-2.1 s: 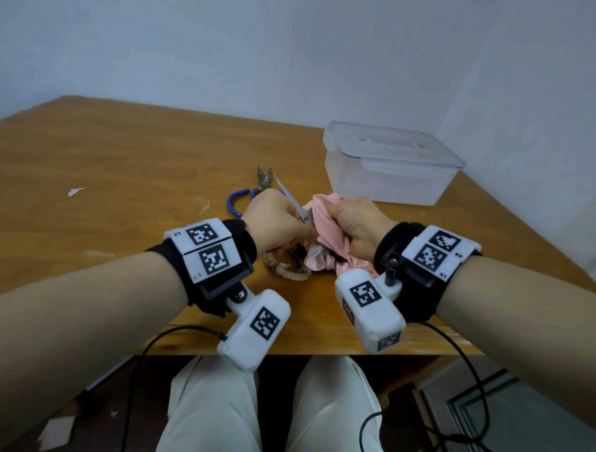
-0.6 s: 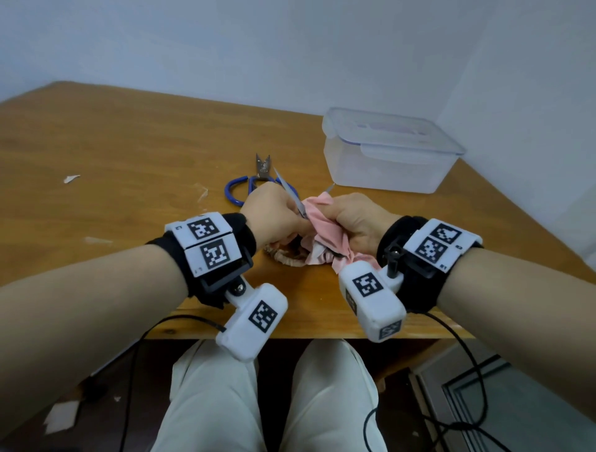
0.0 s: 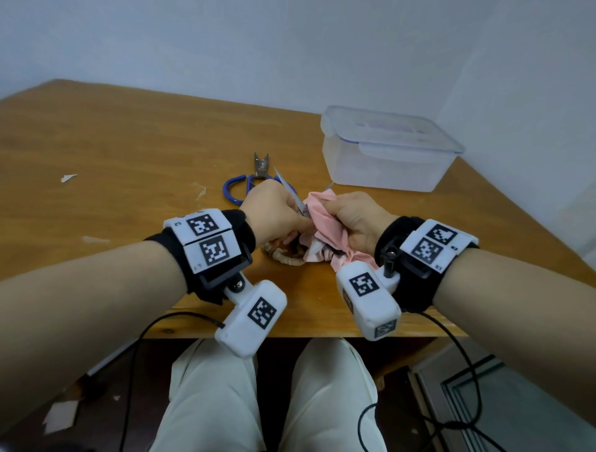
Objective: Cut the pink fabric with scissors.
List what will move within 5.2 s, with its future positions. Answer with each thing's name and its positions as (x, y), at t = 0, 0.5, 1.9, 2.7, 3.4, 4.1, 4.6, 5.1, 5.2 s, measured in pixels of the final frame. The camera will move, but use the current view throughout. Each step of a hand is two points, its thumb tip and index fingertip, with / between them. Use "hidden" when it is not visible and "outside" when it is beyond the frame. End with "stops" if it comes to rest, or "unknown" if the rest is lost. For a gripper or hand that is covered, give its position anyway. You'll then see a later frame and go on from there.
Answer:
black-handled scissors: (304, 211) (304, 215) (307, 215) (291, 178) (324, 188) (311, 197) (310, 200) stops
pink fabric: (327, 228) (333, 228) (338, 226) (345, 219) (347, 231) stops
left hand: (315, 224)/(292, 235) (320, 231)/(295, 238) (324, 231)/(299, 237) (284, 199)/(294, 204) (306, 191)/(302, 182) (312, 209)/(319, 207) (316, 209)/(309, 219) (323, 217)/(313, 224) (324, 217)/(312, 227)
right hand: (304, 202)/(309, 210) (316, 198)/(313, 205) (327, 204)/(315, 207) (328, 179)/(328, 181) (326, 205)/(321, 196) (329, 183)/(321, 192) (314, 200)/(305, 198) stops

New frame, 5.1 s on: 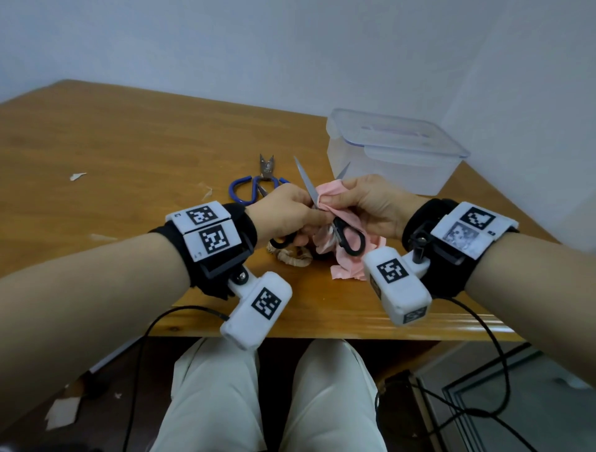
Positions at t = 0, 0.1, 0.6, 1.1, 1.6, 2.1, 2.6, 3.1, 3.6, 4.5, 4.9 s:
left hand: (328, 218)/(319, 225) (330, 219)/(318, 228) (328, 220)/(315, 236) (326, 221)/(311, 239) (326, 216)/(313, 224) (330, 219)/(310, 236) (329, 214)/(307, 222) (329, 216)/(305, 226) (328, 214)/(309, 227) stops
right hand: (320, 204)/(314, 200) (323, 205)/(315, 201) (317, 203)/(310, 211) (307, 195)/(307, 214) (319, 200)/(305, 199) (318, 205)/(308, 199) (315, 205)/(307, 197) (314, 203)/(307, 201) (318, 192)/(310, 195) (315, 200)/(305, 202) (316, 199)/(310, 202)

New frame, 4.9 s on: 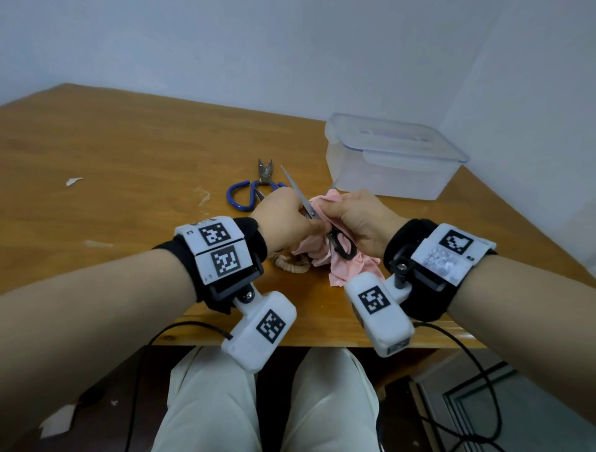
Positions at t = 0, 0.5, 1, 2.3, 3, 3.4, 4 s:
pink fabric: (335, 242) (342, 238) (340, 238) (349, 234) (340, 236) (338, 238) (344, 239)
left hand: (329, 222)/(310, 231) (330, 225)/(310, 237) (329, 228)/(308, 239) (329, 226)/(308, 232) (336, 237)/(308, 234) (336, 238)/(308, 238) (341, 238)/(313, 241)
right hand: (315, 205)/(308, 208) (318, 201)/(312, 206) (322, 204)/(315, 210) (331, 209)/(320, 210) (306, 215)/(310, 218) (307, 225)/(307, 219) (312, 219)/(316, 224)

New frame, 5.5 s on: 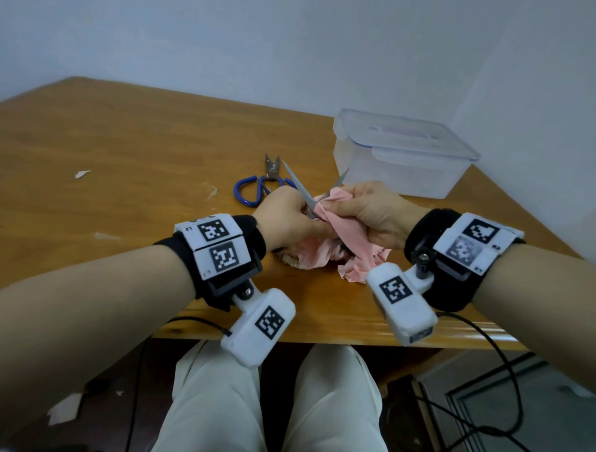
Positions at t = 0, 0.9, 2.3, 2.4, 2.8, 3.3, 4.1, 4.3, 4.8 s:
black-handled scissors: (314, 208) (313, 210) (314, 211) (314, 213) (313, 217) (314, 216) stops
left hand: (335, 223)/(311, 230) (336, 223)/(313, 226) (334, 223)/(317, 228) (334, 221)/(318, 227) (334, 228)/(310, 233) (337, 228)/(312, 237) (339, 233)/(312, 232) (342, 237)/(312, 236) (346, 240)/(315, 236)
right hand: (317, 209)/(314, 207) (312, 205)/(314, 214) (313, 208)/(313, 219) (314, 210)/(316, 218) (312, 211)/(314, 220) (310, 208)/(312, 215) (314, 205)/(313, 212) (321, 194)/(321, 206) (327, 194)/(324, 208)

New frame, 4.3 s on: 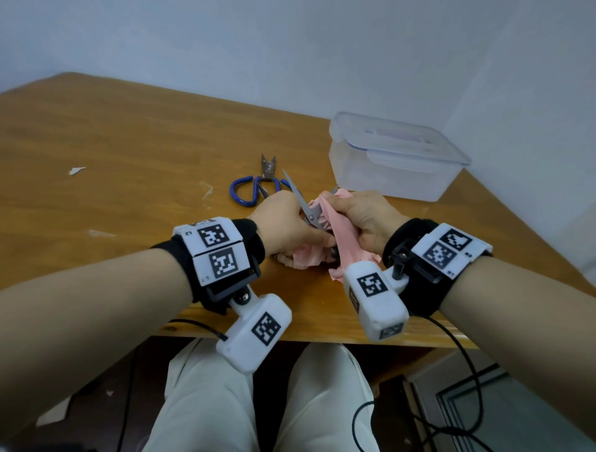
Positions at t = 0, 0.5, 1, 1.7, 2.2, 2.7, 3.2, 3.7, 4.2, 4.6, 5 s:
black-handled scissors: (312, 218) (312, 221) (304, 222) (302, 191) (306, 188) (306, 179) (303, 186) (297, 181) (303, 184) (301, 180) (304, 189)
pink fabric: (339, 235) (340, 235) (349, 226) (345, 231) (346, 230) (347, 226) (346, 211) (330, 224) (330, 227) (332, 227) (329, 231)
left hand: (337, 237)/(307, 236) (340, 241)/(309, 236) (331, 238)/(301, 238) (289, 207)/(297, 215) (299, 201)/(288, 159) (296, 184)/(298, 172) (294, 189)/(306, 196) (298, 190)/(304, 196) (304, 193)/(305, 206) (298, 193)/(301, 200) (306, 198)/(306, 213)
right hand: (317, 195)/(316, 207) (322, 195)/(319, 209) (348, 180)/(350, 193) (328, 202)/(326, 199) (332, 198)/(332, 199) (336, 175)/(334, 187) (340, 152)/(331, 155) (303, 192)/(297, 181) (309, 179)/(308, 174) (308, 184)/(312, 170) (308, 182)/(313, 177)

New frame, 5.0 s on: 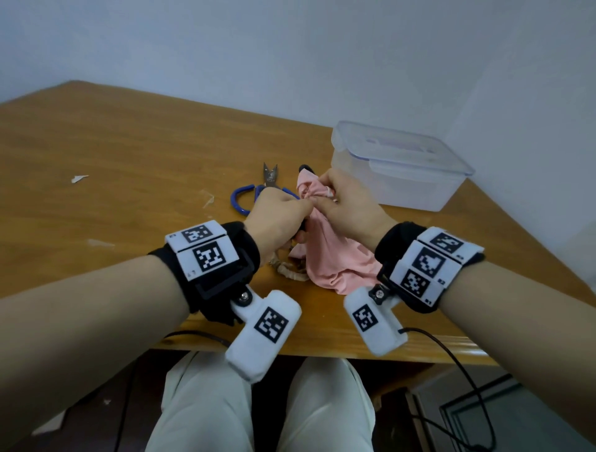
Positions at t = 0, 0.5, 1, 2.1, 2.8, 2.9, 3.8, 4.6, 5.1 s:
black-handled scissors: (305, 200) (306, 207) (309, 211) (318, 195) (317, 201) (317, 202) (296, 218) (311, 213) (307, 215)
pink fabric: (331, 242) (332, 248) (333, 252) (324, 249) (341, 251) (342, 251) (345, 246) (340, 257) (339, 258)
left hand: (307, 209)/(307, 224) (306, 212)/(308, 225) (306, 216)/(309, 226) (308, 211)/(326, 208) (312, 219)/(324, 210) (312, 218)/(329, 216) (295, 240)/(306, 236) (308, 234)/(318, 224) (305, 240)/(310, 228)
right hand: (309, 192)/(314, 187) (306, 202)/(312, 199) (310, 209)/(316, 205) (311, 203)/(307, 201) (313, 212)/(323, 211) (315, 213)/(321, 217) (340, 205)/(339, 192) (309, 206)/(318, 205) (306, 217)/(309, 214)

